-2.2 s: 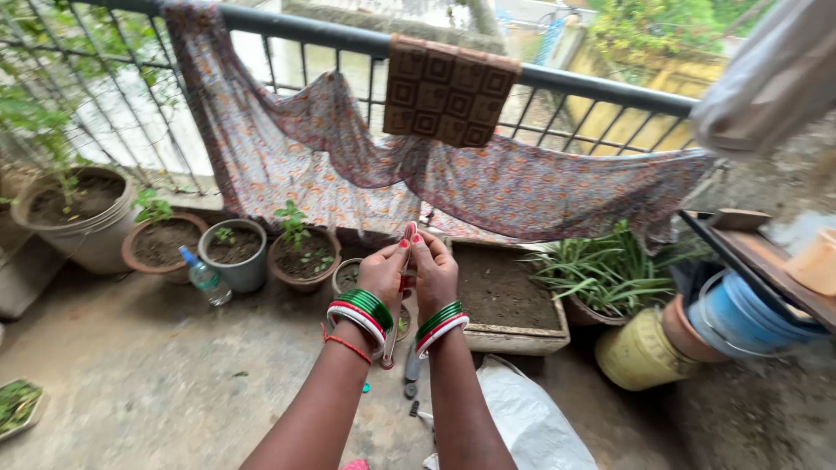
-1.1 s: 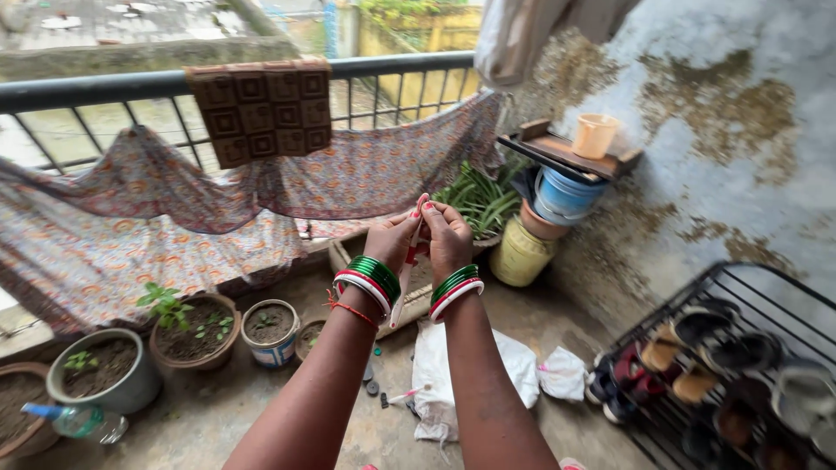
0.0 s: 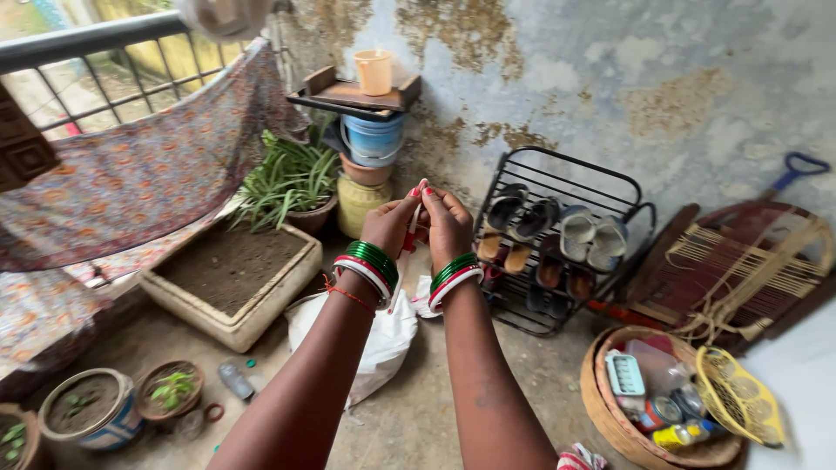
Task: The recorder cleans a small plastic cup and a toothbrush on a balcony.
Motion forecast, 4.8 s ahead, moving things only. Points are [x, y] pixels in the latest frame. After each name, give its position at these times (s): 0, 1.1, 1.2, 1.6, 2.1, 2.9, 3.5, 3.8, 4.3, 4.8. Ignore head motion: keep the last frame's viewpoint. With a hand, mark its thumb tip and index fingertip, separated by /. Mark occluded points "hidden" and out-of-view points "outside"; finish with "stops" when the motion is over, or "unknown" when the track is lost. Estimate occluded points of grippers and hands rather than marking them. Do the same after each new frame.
white and red toothbrush: [409, 243] [600, 266] [601, 266] [593, 276] [600, 288] [777, 344] [820, 364] [834, 384] outside outside
left hand: [415, 192]/[425, 210] [624, 228]/[626, 242] [626, 229]/[630, 244] [623, 239]/[629, 252] [633, 250]/[632, 268] [780, 341]/[771, 358] [821, 363]/[826, 376] [828, 384]/[825, 396] outside [829, 327]/[831, 337]
right hand: [429, 189]/[420, 193] [644, 222]/[632, 222] [649, 223]/[637, 223] [644, 233]/[636, 233] [651, 250]/[644, 250] outside/[835, 327] outside/[828, 353] outside outside outside

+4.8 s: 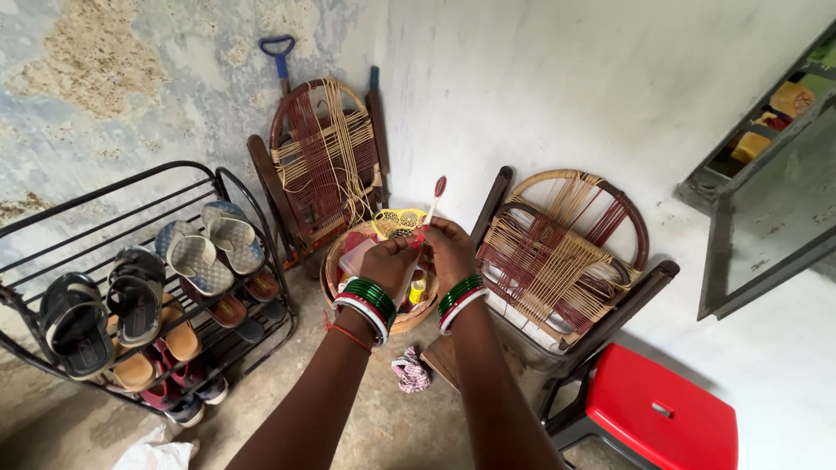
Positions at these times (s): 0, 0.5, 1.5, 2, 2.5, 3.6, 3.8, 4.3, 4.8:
white and red toothbrush: [419, 236] [390, 234] [397, 172] [408, 159] [399, 128] [380, 119] [383, 108] [390, 91] [402, 84]
left hand: [416, 243]/[423, 245] [380, 238]/[389, 240] [386, 180]/[388, 185] [391, 164]/[395, 171] [387, 132]/[390, 139] [370, 120]/[374, 123] [375, 107]/[378, 110] [385, 91]/[388, 97] [393, 85]/[395, 89]
right hand: [425, 228]/[424, 224] [396, 224]/[397, 220] [406, 156]/[405, 155] [419, 145]/[420, 145] [408, 115]/[410, 115] [386, 105]/[391, 105] [390, 93]/[393, 93] [395, 78]/[398, 79] [406, 71]/[409, 73]

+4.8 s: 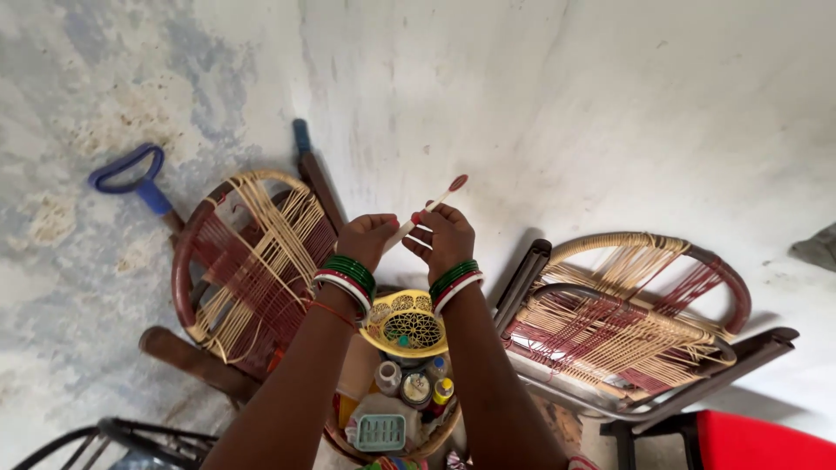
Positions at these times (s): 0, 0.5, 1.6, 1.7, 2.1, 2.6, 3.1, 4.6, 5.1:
white and red toothbrush: [413, 223] [417, 224] [481, 216] [485, 221] [480, 225] [442, 225] [431, 248] [412, 319] [414, 320]
left hand: [394, 223]/[394, 221] [391, 222]/[394, 221] [432, 207]/[428, 203] [434, 212]/[429, 208] [432, 217]/[435, 217] [396, 217]/[403, 217] [389, 238]/[395, 236] [384, 315]/[386, 314] [388, 312]/[391, 314]
right hand: [425, 211]/[426, 206] [434, 214]/[435, 210] [504, 212]/[501, 206] [508, 217]/[505, 213] [500, 223]/[499, 219] [463, 222]/[457, 220] [447, 250]/[445, 250] [427, 316]/[424, 314] [427, 318]/[423, 317]

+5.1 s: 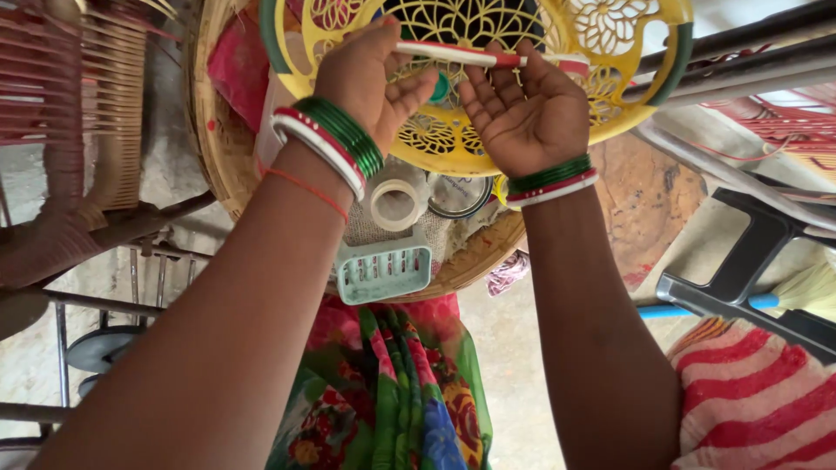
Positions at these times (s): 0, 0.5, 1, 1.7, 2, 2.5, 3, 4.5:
white and red toothbrush: [481, 57] [486, 30] [492, 2] stops
left hand: [387, 22]/[397, 19] outside outside unknown
right hand: [535, 53]/[515, 44] [527, 26]/[503, 7] [536, 43]/[509, 21] unknown

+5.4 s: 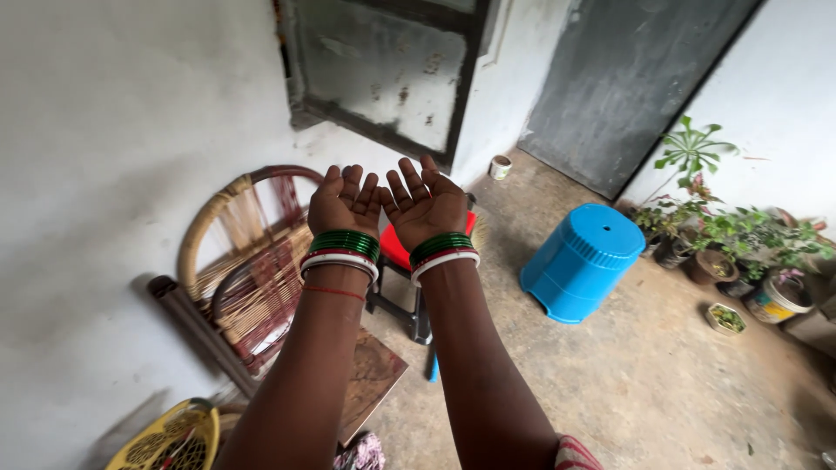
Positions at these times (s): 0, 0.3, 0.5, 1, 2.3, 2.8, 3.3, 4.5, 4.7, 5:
left hand: [336, 179]/[338, 168] [408, 169]/[406, 157] [441, 168]/[436, 155] [525, 172]/[521, 162] [618, 210]/[624, 204] [680, 236]/[690, 227] [780, 271]/[786, 258] outside outside outside
right hand: [428, 176]/[423, 155] [496, 167]/[489, 147] [529, 166]/[520, 147] [611, 183]/[608, 166] [705, 256]/[717, 243] [783, 295]/[794, 280] outside outside outside outside

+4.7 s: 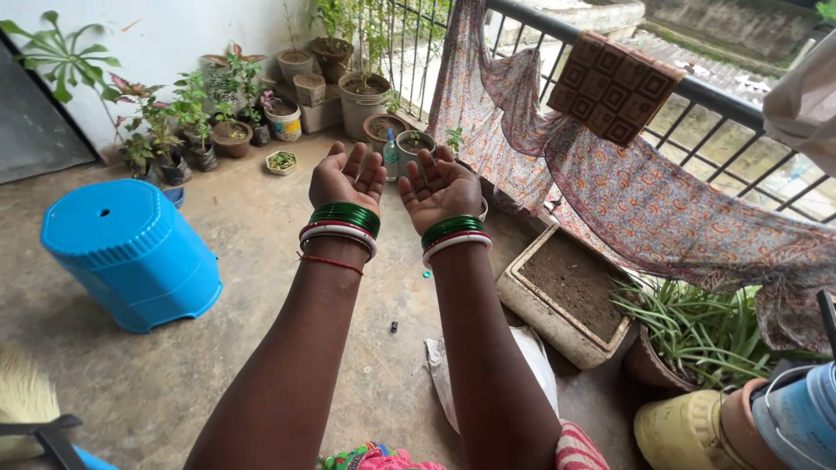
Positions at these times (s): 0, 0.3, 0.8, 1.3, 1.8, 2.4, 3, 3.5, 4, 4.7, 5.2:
left hand: [338, 156]/[339, 143] [340, 123]/[339, 109] [362, 120]/[343, 106] [385, 123]/[375, 112] [428, 100]/[418, 93] [464, 107]/[457, 101] [480, 88]/[477, 84] [485, 81]/[485, 80] [487, 91]/[487, 88] [510, 106]/[509, 104] [509, 112]/[507, 109]
right hand: [440, 164]/[441, 147] [429, 150]/[436, 134] [418, 151]/[435, 137] [427, 146]/[438, 136] [477, 116]/[483, 110] [518, 124]/[523, 120] [521, 99]/[527, 99] [517, 91]/[529, 93] [517, 104]/[528, 105] [542, 119]/[549, 120] [542, 124]/[547, 122]

